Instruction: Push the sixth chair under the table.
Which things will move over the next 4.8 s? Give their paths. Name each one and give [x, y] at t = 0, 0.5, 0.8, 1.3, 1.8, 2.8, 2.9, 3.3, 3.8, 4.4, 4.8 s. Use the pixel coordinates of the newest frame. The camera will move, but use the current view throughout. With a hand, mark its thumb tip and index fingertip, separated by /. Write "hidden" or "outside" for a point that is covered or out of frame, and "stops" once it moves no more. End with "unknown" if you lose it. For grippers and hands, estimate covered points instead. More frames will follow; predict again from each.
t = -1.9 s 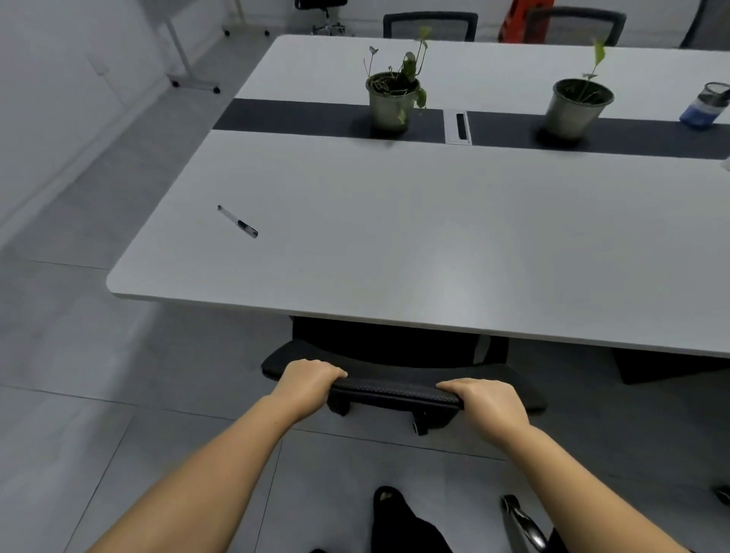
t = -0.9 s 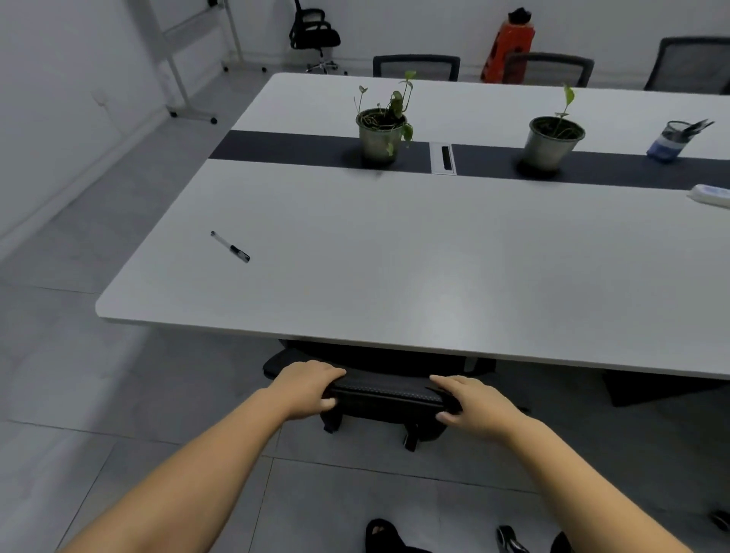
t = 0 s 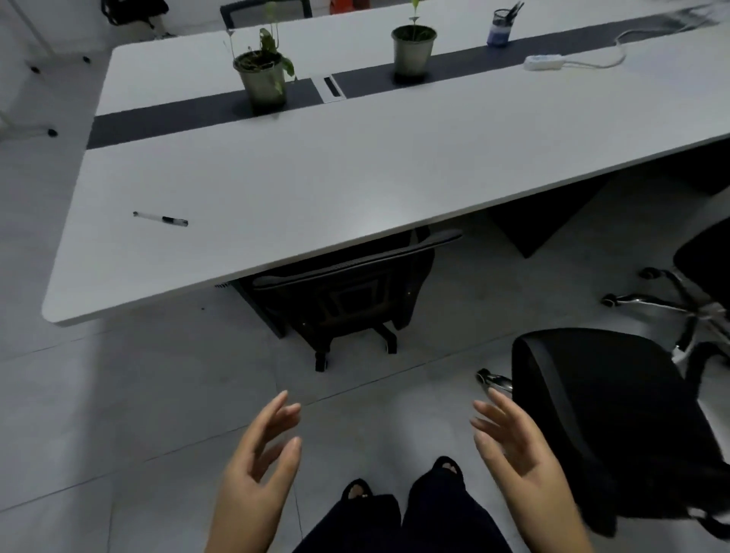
black mesh office chair with chrome base: [616, 416] [616, 416] [616, 416] [616, 416] [616, 416] [591, 350] [585, 334] [575, 300] [560, 262] [549, 252] [552, 246]
left hand: [297, 443]/[299, 398] outside outside outside outside outside outside [700, 275]/[692, 275] [657, 210]/[654, 208] [616, 176]/[608, 177] [638, 174]/[619, 163]
right hand: [474, 440]/[482, 395] outside outside outside outside outside outside outside [708, 181]/[692, 184] [679, 157]/[664, 163] [698, 159]/[673, 144]

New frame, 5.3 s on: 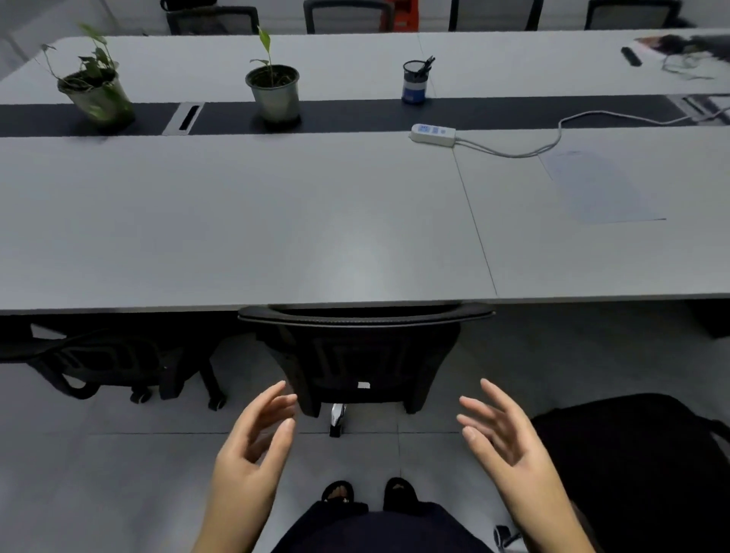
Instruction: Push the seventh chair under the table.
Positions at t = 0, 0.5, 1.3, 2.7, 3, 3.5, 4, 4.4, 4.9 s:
black mesh office chair with chrome base: [639, 468] [639, 468] [639, 468] [639, 468] [639, 468] outside outside outside outside
left hand: [297, 419]/[296, 389] [321, 465]/[337, 413] outside outside outside outside outside outside [687, 377]/[694, 361]
right hand: [462, 435]/[474, 383] outside/[550, 533] unknown

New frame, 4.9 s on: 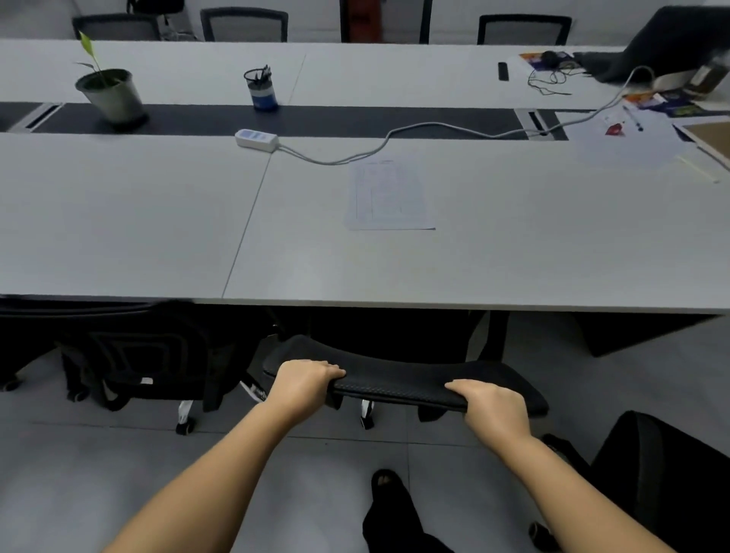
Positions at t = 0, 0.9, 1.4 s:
black mesh office chair with chrome base: [397, 367] [393, 347] [376, 411]
left hand: [324, 379]/[347, 364] [334, 356]/[345, 332] [258, 524]/[258, 489]
right hand: [471, 400]/[446, 380] [450, 363]/[437, 332] [450, 537]/[460, 467]

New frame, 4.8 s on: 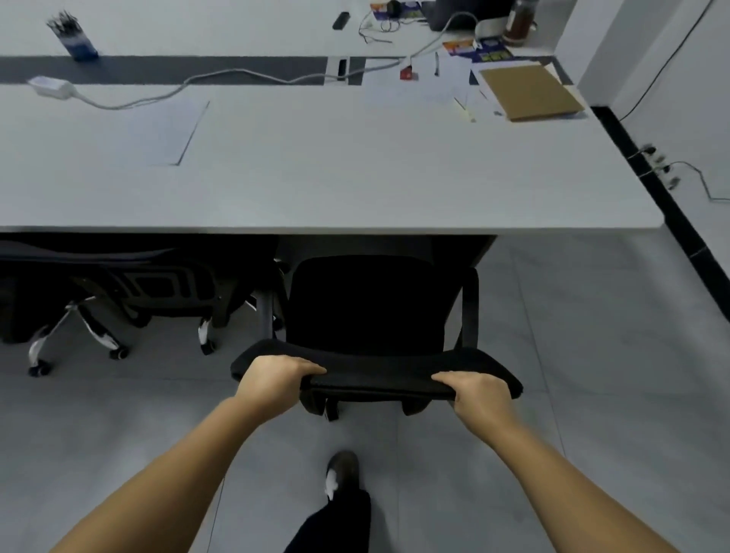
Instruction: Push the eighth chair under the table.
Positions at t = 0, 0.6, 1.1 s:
black mesh office chair: [371, 336] [383, 255] [389, 243]
left hand: [299, 372]/[330, 357] [318, 256]/[344, 247] [326, 255]/[349, 239]
right hand: [451, 409]/[435, 384] [443, 294]/[426, 274] [447, 268]/[428, 248]

